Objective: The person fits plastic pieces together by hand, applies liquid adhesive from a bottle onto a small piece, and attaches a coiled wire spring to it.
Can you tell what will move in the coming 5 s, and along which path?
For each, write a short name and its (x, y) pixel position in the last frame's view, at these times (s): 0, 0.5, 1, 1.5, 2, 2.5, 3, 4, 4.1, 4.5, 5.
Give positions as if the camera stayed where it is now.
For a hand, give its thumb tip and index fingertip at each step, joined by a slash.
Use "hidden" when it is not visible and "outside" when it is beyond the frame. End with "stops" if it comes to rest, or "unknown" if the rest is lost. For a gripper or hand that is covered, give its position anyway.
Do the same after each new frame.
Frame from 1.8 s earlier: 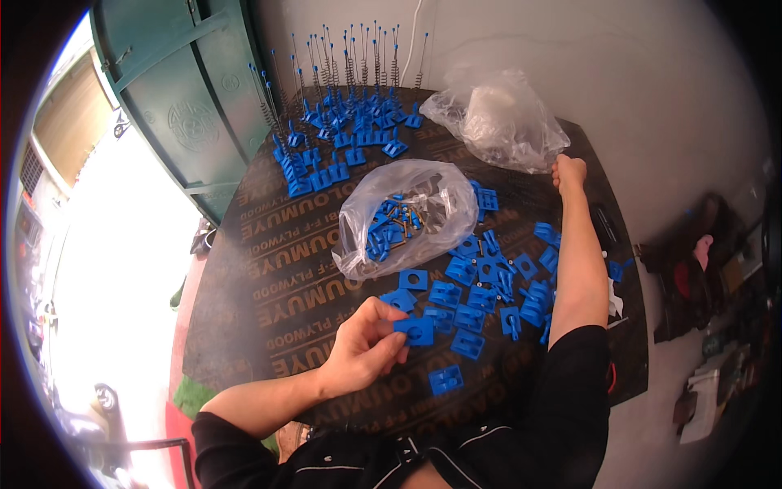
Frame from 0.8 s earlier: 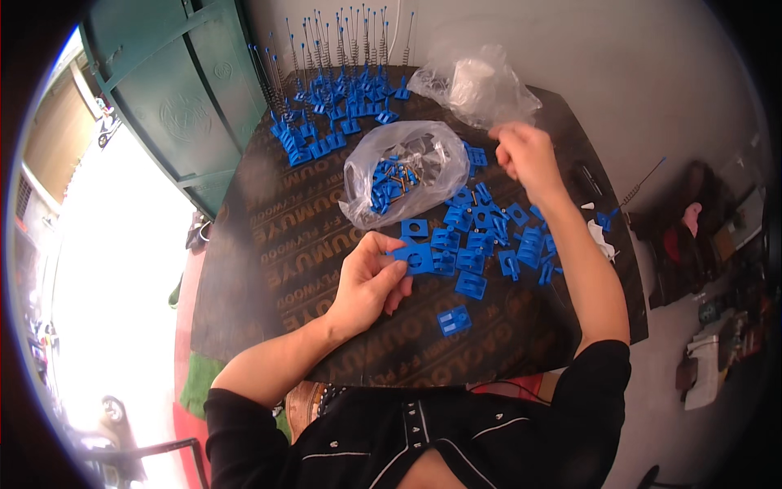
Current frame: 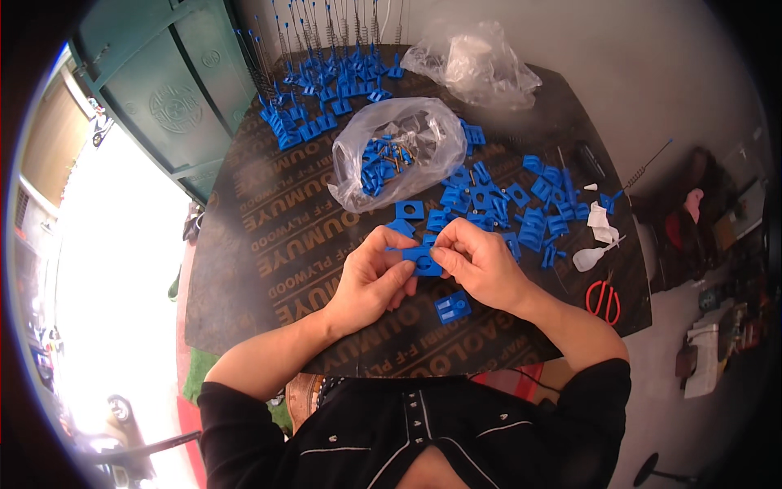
blue plastic base with hinged post: (420, 260) (426, 275) (428, 273) (432, 280) (431, 283) (435, 274) (435, 272) (431, 268) (430, 268) (429, 271) (428, 261)
left hand: (411, 264)/(412, 248) (415, 275)/(417, 261) (417, 275)/(419, 261) (415, 272)/(418, 270) (417, 274)/(418, 275) (415, 272)/(412, 260) (415, 274)/(413, 262) (411, 275)/(407, 264) (409, 276)/(407, 263) (408, 277)/(410, 269) (407, 274)/(400, 261)
right hand: (436, 252)/(444, 254) (440, 262)/(456, 267) (443, 267)/(451, 267) (443, 275)/(451, 270) (443, 277)/(453, 274) (448, 273)/(456, 265) (450, 270)/(454, 256) (450, 270)/(453, 260) stops

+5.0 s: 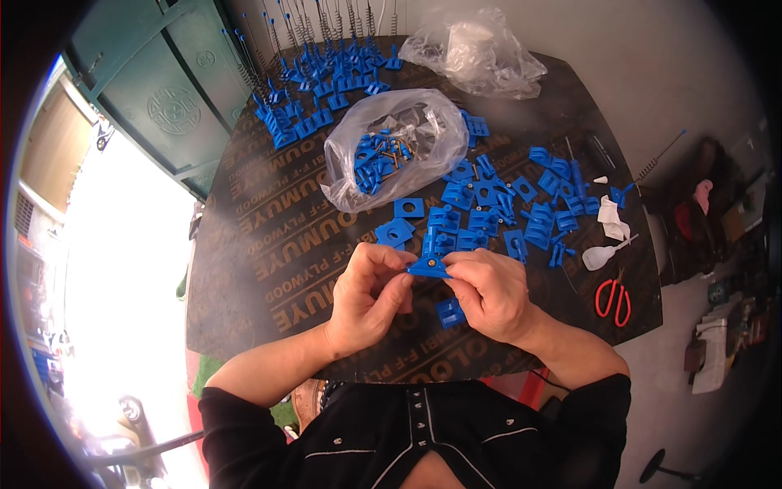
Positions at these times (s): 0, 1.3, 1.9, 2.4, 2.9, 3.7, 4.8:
blue plastic base with hinged post: (428, 263) (416, 264) (429, 279) (406, 256) (371, 263) (364, 285) (364, 285)
left hand: (405, 278)/(397, 264) (392, 252)/(393, 244) (405, 264)/(406, 249) (388, 246)/(389, 238) (353, 256)/(354, 250) (327, 265)/(325, 241) (299, 297)/(300, 264)
right hand: (446, 276)/(455, 268) (442, 282)/(451, 245) (449, 267)/(440, 238) (457, 251)/(455, 223) (456, 250)/(449, 235) (438, 263)/(431, 254) (446, 256)/(443, 232)

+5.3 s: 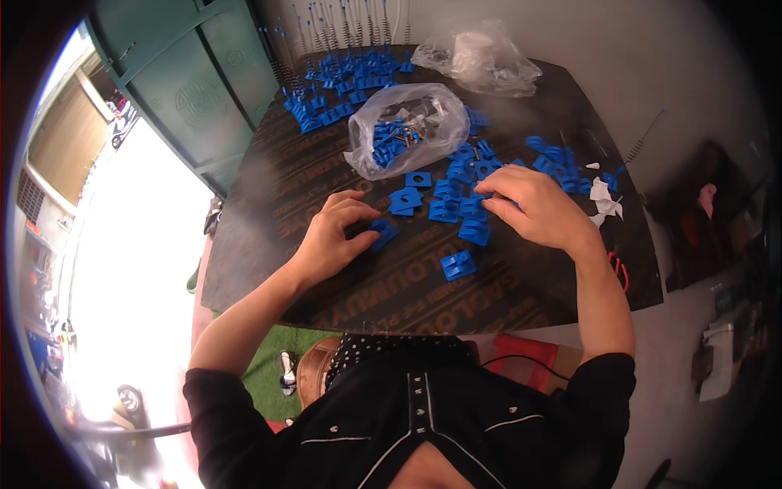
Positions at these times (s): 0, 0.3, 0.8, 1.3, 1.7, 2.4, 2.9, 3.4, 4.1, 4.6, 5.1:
crumpled white tissue: (605, 199) (605, 199) (605, 199) (605, 199) (605, 199) (595, 190) (603, 191) (603, 191) (604, 191) (600, 190) (627, 222)
small white glue bottle: (596, 220) (596, 220) (596, 220) (596, 220) (596, 220) (596, 220) (594, 222) (608, 191) (610, 180) stops
left hand: (371, 237)/(375, 217) (373, 239)/(377, 226) (380, 226)/(381, 186) (403, 226)/(415, 199) (398, 223)/(409, 206) (392, 222)/(403, 213) stops
right hand: (489, 205)/(486, 193) (531, 200)/(528, 191) (568, 192)/(564, 186) (528, 132)/(525, 130) (518, 128)/(516, 123) (595, 190)/(601, 209) (587, 221)/(593, 231) (585, 209)/(596, 210) (621, 222)/(620, 204) (605, 204)/(605, 198) (629, 241)/(632, 238)

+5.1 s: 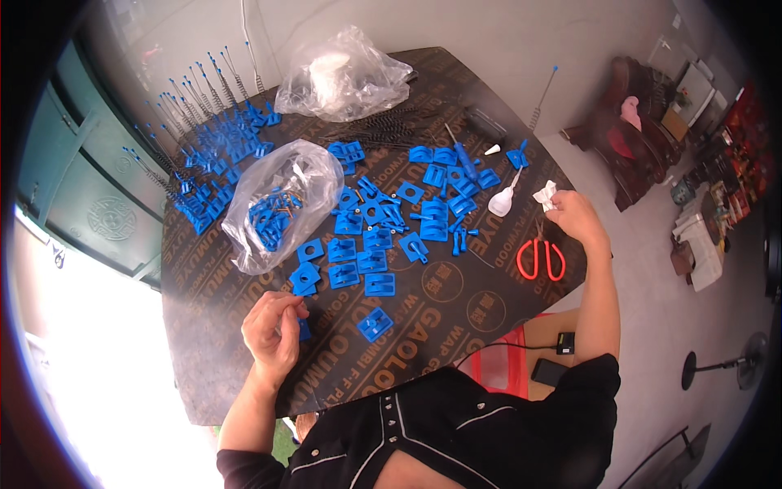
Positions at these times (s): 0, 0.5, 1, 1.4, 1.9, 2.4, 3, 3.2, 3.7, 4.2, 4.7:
black coiled wire spring: hidden hidden hidden hidden hidden hidden hidden hidden hidden (409, 151) (424, 180)
left hand: (289, 305)/(298, 300) (289, 304)/(299, 299) (290, 305)/(299, 300) (290, 304)/(299, 299) (294, 308)/(304, 302) (303, 313)/(307, 301) (311, 316)/(315, 305) (308, 314)/(314, 306) (187, 265)/(194, 261) (171, 214)/(168, 209) (198, 212)/(191, 207)
right hand: (555, 211)/(558, 205) (542, 141)/(549, 129) (521, 116)/(529, 119) (523, 117)/(532, 115) (565, 110)/(561, 95) (398, 144)/(395, 141) (400, 138)/(397, 135) (397, 137)/(395, 134) (398, 122)/(392, 115) (403, 154)/(399, 142) (421, 189)/(416, 179)

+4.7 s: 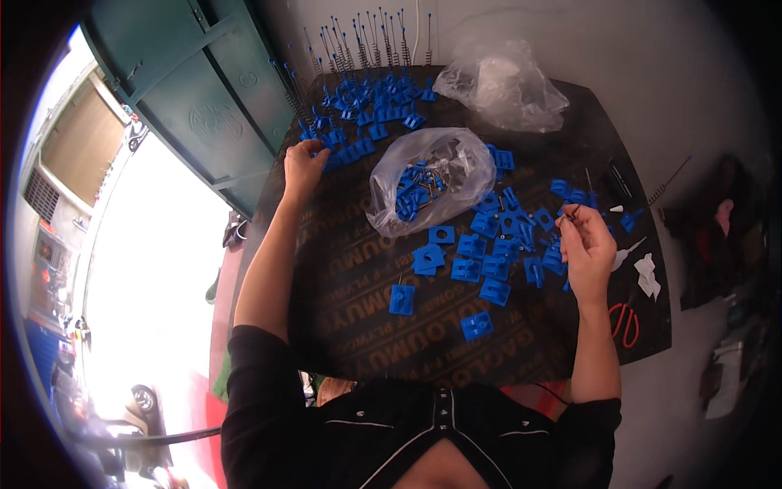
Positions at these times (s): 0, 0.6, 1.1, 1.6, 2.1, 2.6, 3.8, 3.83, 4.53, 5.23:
black coiled wire spring: (569, 215) (567, 219) (565, 219) (565, 223) (561, 223) (560, 223) (521, 251) (522, 254) (508, 287) (536, 266)
left hand: (325, 152)/(319, 144) (321, 149)/(317, 145) (327, 154)/(321, 151) (341, 136)/(334, 138) (340, 137)/(334, 137) (335, 157)/(331, 156) (468, 261)/(471, 251) (465, 262)/(468, 253) (464, 274)/(473, 264) (454, 271)/(464, 261)
right hand: (564, 221)/(563, 211) (561, 226)/(561, 216) (560, 227)/(560, 218) (559, 229)/(559, 219) (556, 232)/(557, 220) (555, 231)/(556, 221) (524, 238)/(523, 227) (522, 240)/(521, 230) (511, 265)/(496, 259) (546, 239)/(528, 241)

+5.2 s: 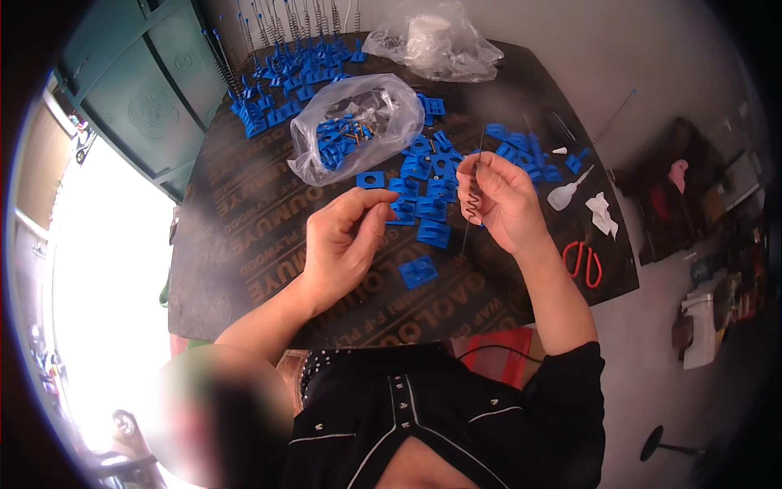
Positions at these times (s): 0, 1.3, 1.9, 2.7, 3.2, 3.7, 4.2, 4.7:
blue plastic base with hinged post: hidden (332, 254) (312, 246) stops
black coiled wire spring: (473, 196) (544, 132) (556, 141) (562, 147) (561, 147) (559, 148) (553, 151) (552, 151)
clear bag of blue parts and screws: (357, 127) (357, 127) (357, 127) (355, 115) (356, 117) (362, 109) (367, 121) (366, 116)
left hand: (381, 207)/(391, 197) (329, 254)/(330, 241) (307, 244)/(308, 227) (355, 162)/(372, 141) (400, 146)/(416, 132) (393, 140)/(403, 122) (339, 154)/(322, 111) (353, 158)/(330, 106)
right hand: (480, 165)/(461, 170) (533, 136)/(517, 131) (541, 136)/(533, 142) (545, 139)/(537, 137) (539, 140)/(532, 141) (536, 141)/(529, 143) (529, 144)/(521, 145) (530, 145)/(522, 147)

